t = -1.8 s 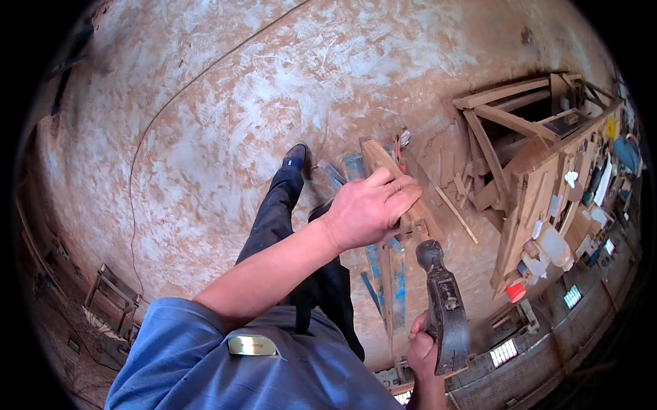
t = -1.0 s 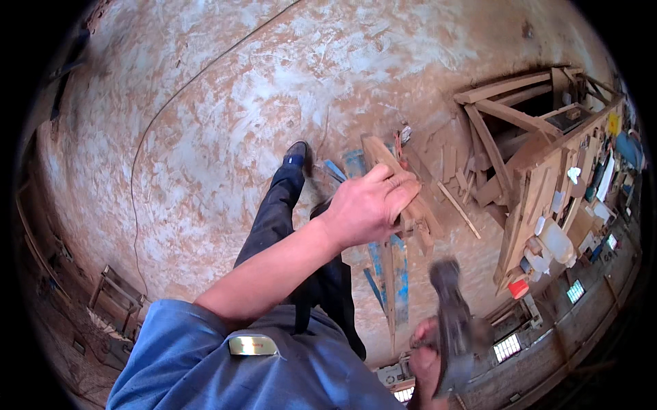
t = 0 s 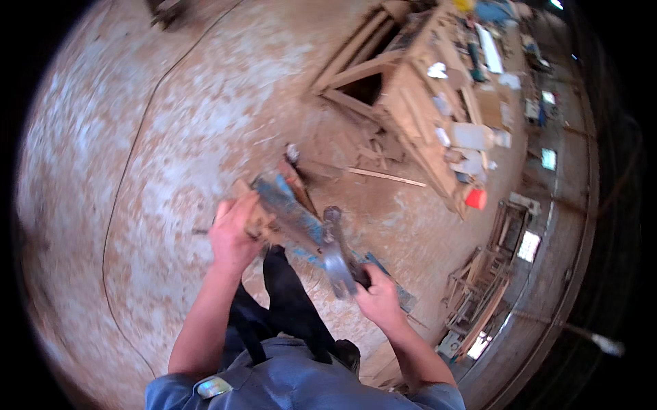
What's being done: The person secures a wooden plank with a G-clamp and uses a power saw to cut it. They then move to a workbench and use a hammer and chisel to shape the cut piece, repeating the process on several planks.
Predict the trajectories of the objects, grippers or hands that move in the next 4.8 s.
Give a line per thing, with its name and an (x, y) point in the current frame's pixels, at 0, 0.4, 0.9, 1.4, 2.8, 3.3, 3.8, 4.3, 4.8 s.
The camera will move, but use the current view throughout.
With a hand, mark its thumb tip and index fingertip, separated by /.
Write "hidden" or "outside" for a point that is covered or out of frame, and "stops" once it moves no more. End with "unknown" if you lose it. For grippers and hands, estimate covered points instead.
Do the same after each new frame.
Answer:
claw hammer with black handle: (344, 261) (356, 245) (323, 267) (319, 256) (336, 249) (338, 252) (382, 227) (247, 147) (229, 136)
curved light wooden piece with notched ends: (255, 213) (230, 231) (191, 250) (204, 238) (326, 122) (301, 165) (258, 193) (255, 201) (260, 202)
long dark wooden rail with mortise: (313, 234) (300, 244) (288, 239) (294, 233) (277, 250) (278, 279) (242, 245) (242, 242) (247, 243)
wood-handled chisel: (231, 235) (221, 247) (200, 294) (220, 271) hidden (244, 200) (252, 221) (251, 229) (258, 229)
left hand: (266, 224)/(257, 196) (244, 237)/(231, 213) (193, 277)/(173, 260) (217, 253)/(187, 227) (310, 144)/(308, 133) (288, 182)/(282, 174) (285, 207)/(275, 197) (280, 213)/(272, 209) (285, 217)/(280, 208)
right hand: (347, 284)/(358, 270) (348, 263)/(360, 261) (318, 279)/(326, 270) (317, 267)/(325, 259) (331, 255)/(334, 251) (331, 256)/(336, 253) (347, 193)/(346, 185) (247, 144)/(253, 140) (234, 145)/(247, 144)

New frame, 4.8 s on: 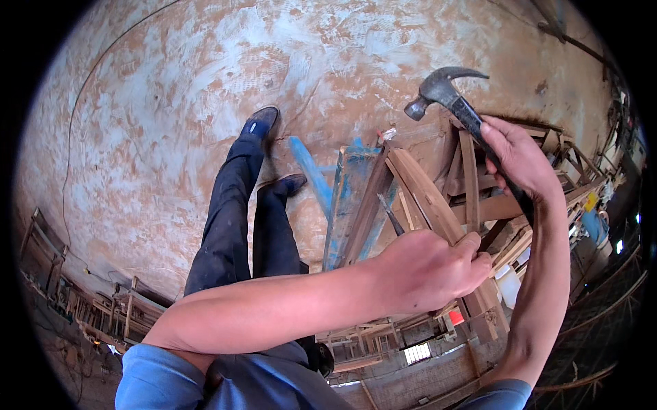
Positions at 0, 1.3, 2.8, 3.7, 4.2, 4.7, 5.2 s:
claw hammer with black handle: (469, 120) (455, 361) (333, 253) (328, 289) (327, 287) stops
curved light wooden piece with notched ends: (443, 225) (448, 245) (459, 154) (441, 217) (438, 213) (424, 189) (423, 182)
long dark wooden rail with mortise: (361, 225) (366, 303) (354, 239) (319, 270) (320, 268) (312, 263) (314, 262)
wood-handled chisel: (404, 238) (412, 269) (347, 145) (291, 230) (285, 235) (267, 220) (269, 211)
left hand: (460, 277)/(466, 265) (431, 278)/(457, 247) (367, 164)/(375, 140) (354, 220)/(321, 223) (350, 218)/(321, 222) (328, 186)/(310, 203) (326, 179)/(312, 197)
right hand: (471, 139)/(464, 144) (427, 381)/(425, 374) (325, 264)/(337, 259) (319, 303)/(320, 290) stops

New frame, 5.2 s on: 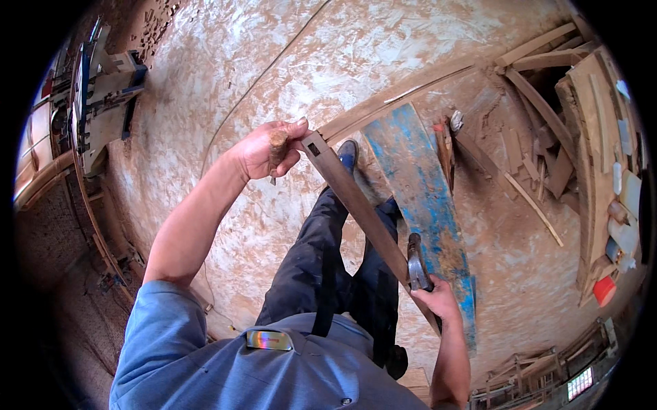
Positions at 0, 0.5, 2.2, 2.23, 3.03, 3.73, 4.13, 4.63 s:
claw hammer with black handle: (419, 273) (420, 269) (432, 246) (432, 247) (378, 180) (379, 173) stops
curved light wooden piece with notched ends: (398, 94) (395, 96) (350, 118) (348, 119) (330, 130) (331, 119) (325, 112) (327, 101)
long dark wooden rail with mortise: (370, 222) (372, 221) (428, 212) (427, 212) (423, 217) (424, 214) stops
wood-handled chisel: (276, 154) (279, 152) (363, 158) (362, 158) (352, 165) (351, 155) (348, 152) (347, 144)
left hand: (302, 123)/(310, 143) (304, 119)/(311, 139) (381, 130)/(386, 105) (379, 131)/(384, 106) (363, 138)/(368, 112) (365, 125)/(369, 98) (363, 122)/(367, 92) (360, 115)/(365, 86)
right hand: (413, 292)/(416, 280) (414, 291)/(418, 278) (426, 252)/(442, 247) (425, 252)/(442, 247) (379, 193)/(385, 196) (375, 193)/(384, 198) (377, 191)/(385, 195) (378, 188)/(386, 195)

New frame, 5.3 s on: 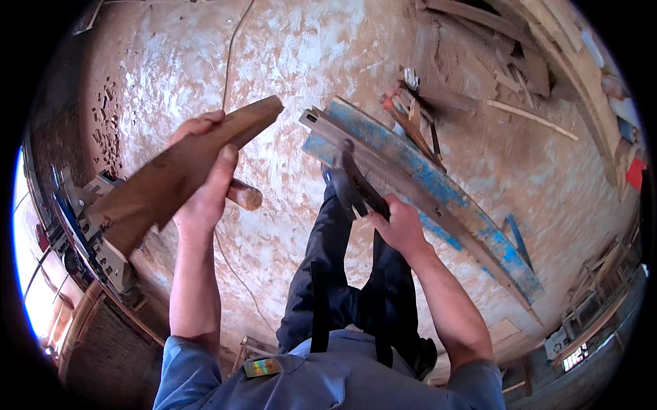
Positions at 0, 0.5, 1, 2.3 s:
claw hammer with black handle: (363, 191) (443, 213) (450, 202) (45, 153)
curved light wooden piece with notched ends: (190, 164) (147, 218) (147, 252) (60, 206)
wood-handled chisel: (236, 192) (150, 257) (157, 287) hidden
left hand: (233, 147)/(215, 121) (128, 232)/(125, 214) (132, 277)/(137, 268) (61, 203)/(56, 203)
right hand: (366, 212)/(380, 202) (442, 235)/(454, 227) (429, 219)/(443, 215) (46, 172)/(49, 166)

